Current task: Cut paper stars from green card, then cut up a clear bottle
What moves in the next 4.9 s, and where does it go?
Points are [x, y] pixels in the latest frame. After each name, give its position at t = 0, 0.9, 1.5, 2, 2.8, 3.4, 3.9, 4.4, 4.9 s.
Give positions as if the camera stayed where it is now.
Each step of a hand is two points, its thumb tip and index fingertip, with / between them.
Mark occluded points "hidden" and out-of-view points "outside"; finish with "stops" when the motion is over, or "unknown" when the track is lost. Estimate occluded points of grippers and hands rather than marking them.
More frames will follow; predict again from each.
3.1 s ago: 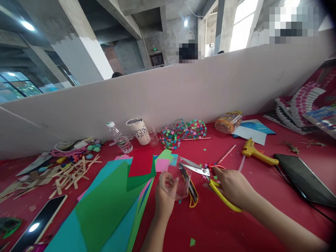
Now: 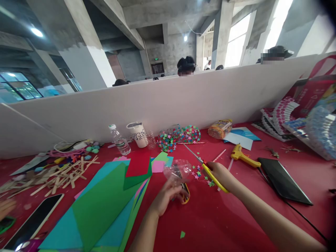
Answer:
yellow-handled scissors: [206, 168] [200, 187] [210, 172] [212, 174] [203, 185] [198, 199] [197, 203] [195, 207] [193, 209]
clear plastic bottle top section: [178, 172] [163, 166] [190, 184] [192, 178] [163, 171] [154, 168] [165, 172] stops
left hand: [181, 187]/[183, 179] [168, 177]/[167, 176] [184, 193]/[186, 192] [181, 178]/[186, 172] [160, 172]/[160, 163] [148, 170]/[150, 164] [160, 173]/[160, 165] [160, 174]/[159, 165] [162, 176]/[159, 164]
right hand: [201, 170]/[204, 174] [193, 193]/[196, 192] [202, 178]/[203, 184] [202, 180]/[206, 181] [197, 189]/[207, 189] [193, 210]/[204, 210] [190, 216]/[206, 218] [187, 215]/[200, 222] [187, 214]/[195, 228]

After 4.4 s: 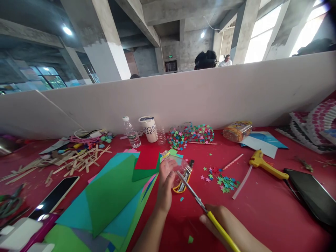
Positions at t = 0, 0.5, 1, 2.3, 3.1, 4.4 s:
yellow-handled scissors: [206, 211] [206, 213] [206, 213] [210, 208] [209, 209] [215, 199]
clear plastic bottle top section: [176, 167] [178, 168] [179, 168] [187, 175] [185, 174] [164, 165]
left hand: [171, 170]/[170, 160] [173, 172]/[170, 159] [174, 172]/[171, 160] [187, 182]/[177, 163] [184, 183]/[173, 162] [159, 166]/[158, 159]
right hand: [197, 218]/[211, 228] [199, 218]/[206, 234] [198, 219]/[206, 237] [203, 211]/[215, 229] [198, 211]/[215, 226] [211, 202]/[222, 204]

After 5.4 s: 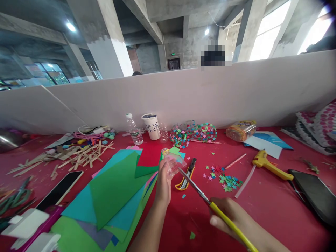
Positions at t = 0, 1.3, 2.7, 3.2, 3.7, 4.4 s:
clear plastic bottle top section: [174, 162] [176, 165] [178, 166] [178, 166] [181, 168] [184, 169]
left hand: [165, 163]/[169, 157] [170, 165]/[170, 158] [174, 168]/[169, 155] [173, 167]/[168, 155] [177, 171]/[171, 156] [181, 174]/[172, 157]
right hand: [207, 217]/[221, 223] [205, 215]/[220, 223] [202, 213]/[217, 224] [199, 215]/[214, 225] [201, 212]/[215, 224] [206, 210]/[215, 225]

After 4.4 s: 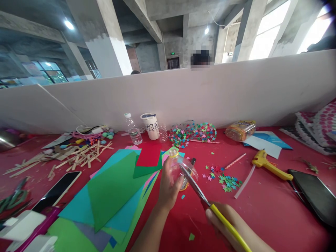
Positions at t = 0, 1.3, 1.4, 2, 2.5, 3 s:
clear plastic bottle top section: [183, 169] [187, 173] [187, 173] [165, 161] [175, 165] [175, 165]
left hand: [180, 174]/[171, 157] [185, 179]/[176, 158] [184, 179]/[176, 158] [157, 163]/[159, 153] [167, 166]/[168, 156] [168, 166]/[168, 156]
right hand: [206, 212]/[214, 227] [205, 205]/[216, 226] [205, 205]/[217, 225] [206, 221]/[219, 230] stops

